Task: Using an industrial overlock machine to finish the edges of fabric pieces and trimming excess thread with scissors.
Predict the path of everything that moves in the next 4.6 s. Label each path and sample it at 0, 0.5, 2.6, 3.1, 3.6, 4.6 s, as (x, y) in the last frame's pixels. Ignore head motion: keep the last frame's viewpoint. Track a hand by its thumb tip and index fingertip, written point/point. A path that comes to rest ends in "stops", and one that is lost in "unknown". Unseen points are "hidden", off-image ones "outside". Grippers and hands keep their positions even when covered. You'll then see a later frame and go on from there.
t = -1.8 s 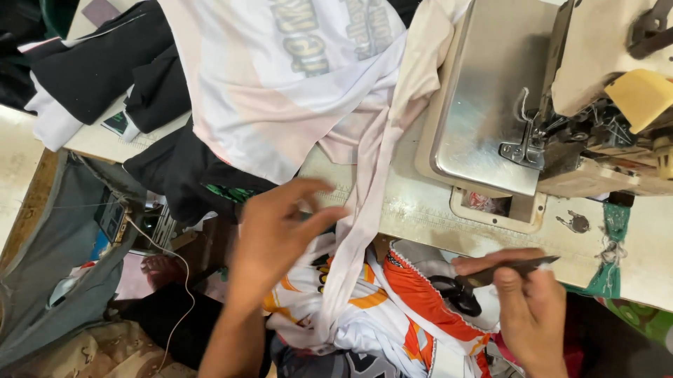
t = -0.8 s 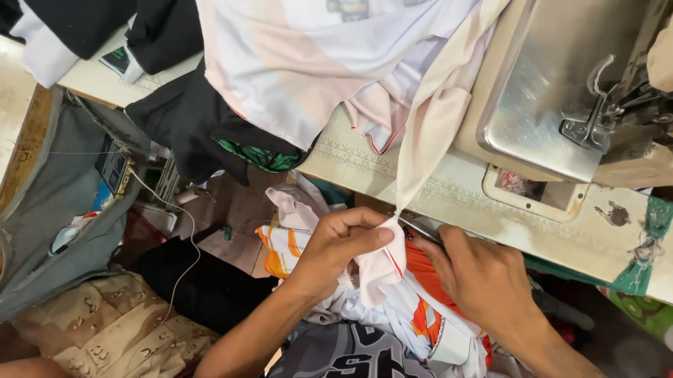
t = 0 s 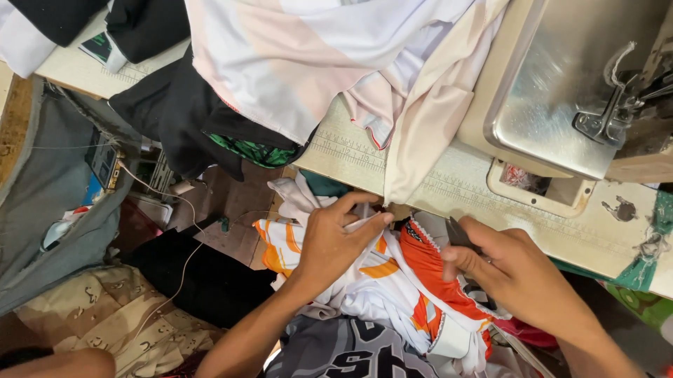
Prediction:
black-handled scissors: (461, 236) (415, 225) outside stops
white and pink jersey with orange trim: (331, 47) (331, 47) (331, 47) (331, 47) (326, 36) (462, 102)
pale pink and orange fabric sleeve: (360, 226) (366, 265) (569, 303) (510, 318) (444, 335) (431, 346)
left hand: (387, 216)/(382, 208) (382, 221)/(386, 220) (547, 39)/(568, 9) (552, 74)/(548, 51) (415, 44)/(400, 6) (373, 11)/(314, 58)
right hand: (442, 252)/(450, 267) (416, 240)/(448, 246) outside unknown

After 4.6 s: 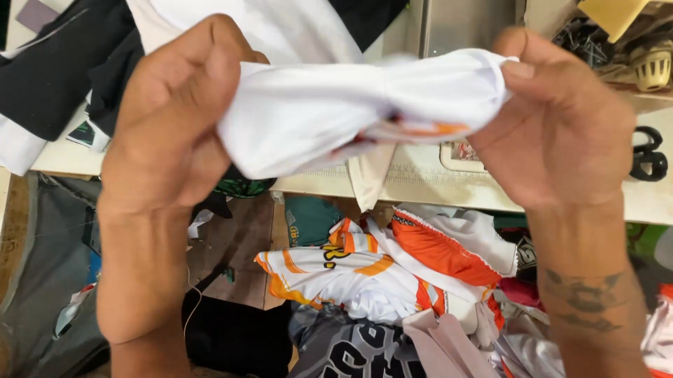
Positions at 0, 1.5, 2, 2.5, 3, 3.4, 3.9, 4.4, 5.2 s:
white and pink jersey with orange trim: (336, 100) (352, 62) (364, 75) (371, 68) (346, 58) stops
pale pink and orange fabric sleeve: (444, 347) (444, 347) (444, 347) (454, 308) (465, 265) (473, 235) (452, 171) (371, 71) (346, 92)
left hand: (232, 63)/(224, 96) (498, 94)/(508, 99) (535, 100)/(528, 43) (550, 108)/(546, 50) unknown
right hand: (516, 72)/(503, 90) (489, 169)/(489, 183) (535, 154)/(540, 166) (539, 147)/(539, 160) (609, 183)/(601, 176) (635, 215)/(525, 186) outside outside (523, 76)/(520, 70)

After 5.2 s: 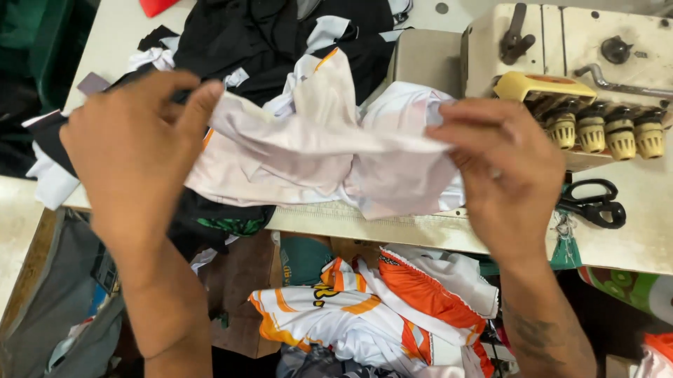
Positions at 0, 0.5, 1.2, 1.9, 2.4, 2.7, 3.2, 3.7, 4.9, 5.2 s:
white and pink jersey with orange trim: (321, 116) (321, 116) (321, 116) (321, 116) (337, 117) (335, 113) (340, 119) (338, 126) stops
pale pink and orange fabric sleeve: (336, 142) (393, 208) (444, 210) (430, 182) (436, 169) (439, 168) (439, 179) (438, 192) (430, 190) (432, 189)
left hand: (203, 80)/(197, 74) (381, 224)/(387, 237) (447, 187)/(449, 171) (470, 139)/(456, 109) (472, 125)/(457, 115) (468, 119)/(448, 107) (459, 148)/(449, 137) (473, 150)/(470, 141) (460, 135)/(469, 136) (445, 133)/(463, 134)
right hand: (443, 134)/(437, 130) (455, 207)/(437, 199) (485, 225)/(463, 206) (476, 210)/(477, 197) (473, 194)/(486, 197) (472, 188)/(490, 184) (461, 197)/(472, 197) (454, 202)/(463, 202) (454, 199)/(455, 196) (450, 200)/(457, 200)

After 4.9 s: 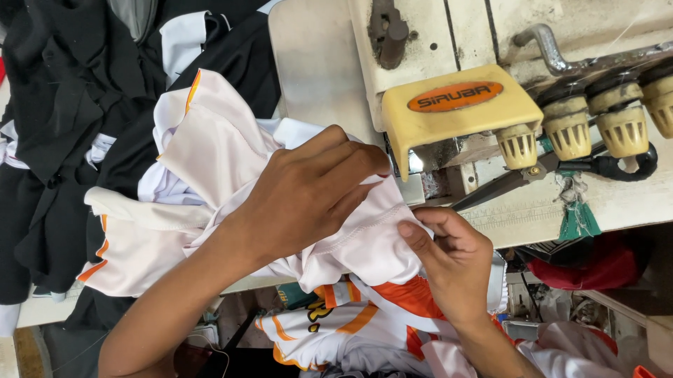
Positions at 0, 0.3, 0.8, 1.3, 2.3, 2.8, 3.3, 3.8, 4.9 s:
white and pink jersey with orange trim: (226, 189) (228, 188) (226, 189) (221, 188) (206, 183) (198, 180) (211, 182) (188, 210) (188, 210)
pale pink and orange fabric sleeve: (363, 236) (364, 236) (363, 236) (360, 232) (348, 208) (342, 204) (332, 189) (332, 202) (406, 291)
left hand: (369, 171)/(378, 173) (346, 174)/(367, 175) (362, 151)/(369, 170) (364, 146)/(371, 148) (363, 102)/(379, 102) (365, 95)/(372, 81) (367, 85)/(362, 75) (277, 259)/(258, 231) (242, 230)/(276, 216)
right hand: (402, 229)/(406, 220) (397, 233)/(408, 228) (405, 228)/(414, 234) (410, 224)/(420, 234) (424, 195)/(431, 204) (414, 204)/(432, 210) (408, 206)/(427, 200) (440, 251)/(457, 238) outside/(619, 366)

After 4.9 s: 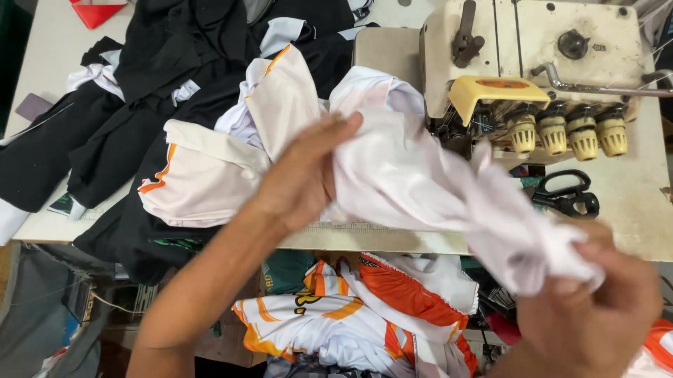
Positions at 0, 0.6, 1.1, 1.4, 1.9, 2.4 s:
pale pink and orange fabric sleeve: (452, 194) (404, 172) (502, 172) (469, 174) (409, 142) (421, 185)
left hand: (357, 127)/(368, 135) (413, 215)/(414, 194) (369, 183)/(390, 153) (374, 229)/(370, 222) (350, 246)/(470, 263) (374, 240)/(381, 230)
right hand: (559, 276)/(581, 242) (411, 222)/(398, 187) (565, 178)/(555, 124) (519, 190)/(523, 135) (410, 185)/(394, 176) (431, 195)/(440, 181)

